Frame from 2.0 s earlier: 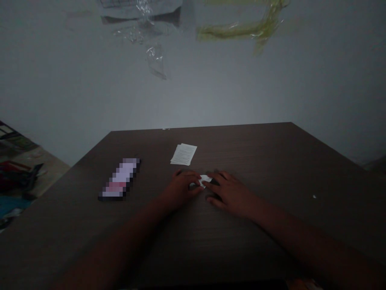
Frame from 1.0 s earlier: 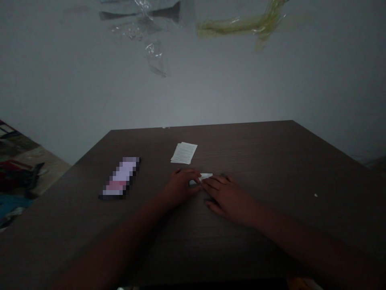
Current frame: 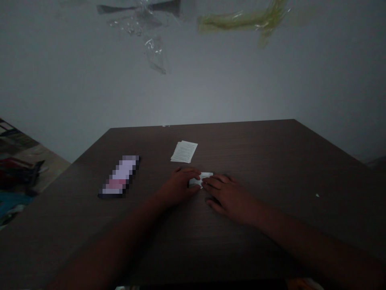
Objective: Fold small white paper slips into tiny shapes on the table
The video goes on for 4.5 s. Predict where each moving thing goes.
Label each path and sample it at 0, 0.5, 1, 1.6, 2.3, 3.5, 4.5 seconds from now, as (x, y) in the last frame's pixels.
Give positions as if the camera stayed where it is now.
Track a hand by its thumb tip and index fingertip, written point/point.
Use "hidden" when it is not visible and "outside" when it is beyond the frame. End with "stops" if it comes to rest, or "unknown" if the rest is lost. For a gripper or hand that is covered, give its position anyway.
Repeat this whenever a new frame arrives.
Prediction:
right hand: (206, 201)/(198, 187) (207, 202)/(197, 188) (208, 203)/(199, 190) (208, 203)/(199, 188) (207, 203)/(198, 188) (211, 179)/(212, 177) (209, 194)/(203, 188)

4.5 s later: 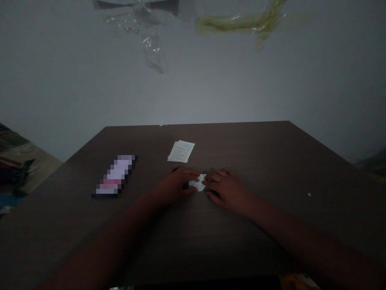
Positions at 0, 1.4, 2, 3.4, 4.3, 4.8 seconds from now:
left hand: (192, 190)/(199, 182) (199, 186)/(202, 183) (199, 188)/(202, 184) (199, 193)/(207, 189) (198, 193)/(207, 188) (197, 192)/(204, 186)
right hand: (205, 193)/(199, 187) (212, 176)/(213, 174) (208, 183)/(210, 177) (210, 189)/(213, 181) (212, 174)/(216, 175) (210, 183)/(205, 182)

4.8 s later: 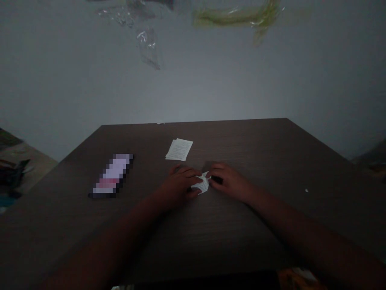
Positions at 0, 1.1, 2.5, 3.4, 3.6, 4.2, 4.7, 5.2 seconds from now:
left hand: (196, 190)/(203, 185) (192, 188)/(197, 178) (193, 188)/(202, 183) (194, 193)/(203, 183) (193, 193)/(201, 182) (189, 192)/(199, 185) (191, 186)/(198, 184) (188, 183)/(198, 183)
right hand: (209, 181)/(204, 180) (209, 186)/(204, 188) (207, 187)/(201, 184) (215, 170)/(213, 172) (210, 181)/(204, 183) (208, 188)/(198, 186) stops

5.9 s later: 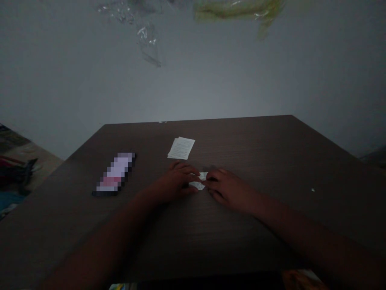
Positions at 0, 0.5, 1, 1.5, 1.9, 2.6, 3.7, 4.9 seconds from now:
left hand: (195, 190)/(201, 185) (193, 194)/(201, 192) (192, 196)/(200, 194) (192, 197)/(201, 194) (193, 195)/(200, 190) (193, 197)/(202, 193) (191, 198)/(201, 193) (191, 192)/(199, 192)
right hand: (209, 192)/(199, 186) (201, 201)/(197, 186) (200, 201)/(197, 185) (199, 201)/(198, 185) (199, 201)/(197, 184) (200, 202)/(198, 185) (200, 202)/(197, 184) (205, 185)/(202, 187)

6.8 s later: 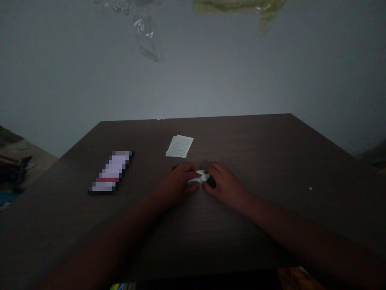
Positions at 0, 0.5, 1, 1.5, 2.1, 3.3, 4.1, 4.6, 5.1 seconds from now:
left hand: (196, 185)/(200, 179) (196, 185)/(200, 179) (196, 189)/(201, 179) (189, 186)/(196, 183) (185, 183)/(196, 183) (190, 185)/(193, 188) (193, 179)/(195, 181) (192, 180)/(194, 182) (191, 185)/(194, 181)
right hand: (204, 183)/(200, 178) (207, 178)/(208, 175) (208, 179)/(204, 180) (204, 190)/(198, 188) (205, 190)/(198, 187) (205, 191)/(196, 190) (206, 190)/(199, 193) (208, 193)/(196, 192) (208, 191)/(196, 190)

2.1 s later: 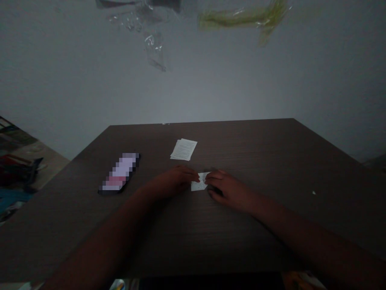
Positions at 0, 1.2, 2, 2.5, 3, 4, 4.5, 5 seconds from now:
left hand: (189, 185)/(200, 185) (193, 187)/(197, 190) (196, 181)/(198, 184) (195, 182)/(197, 184) (195, 187)/(198, 183) (196, 187)/(198, 183) (194, 190)/(201, 187) (197, 202)/(202, 185)
right hand: (208, 192)/(201, 189) (208, 193)/(200, 192) (209, 192)/(202, 195) (211, 195)/(199, 194) (211, 193)/(199, 193) (211, 197)/(199, 195) (211, 196)/(199, 196) (209, 190)/(199, 190)

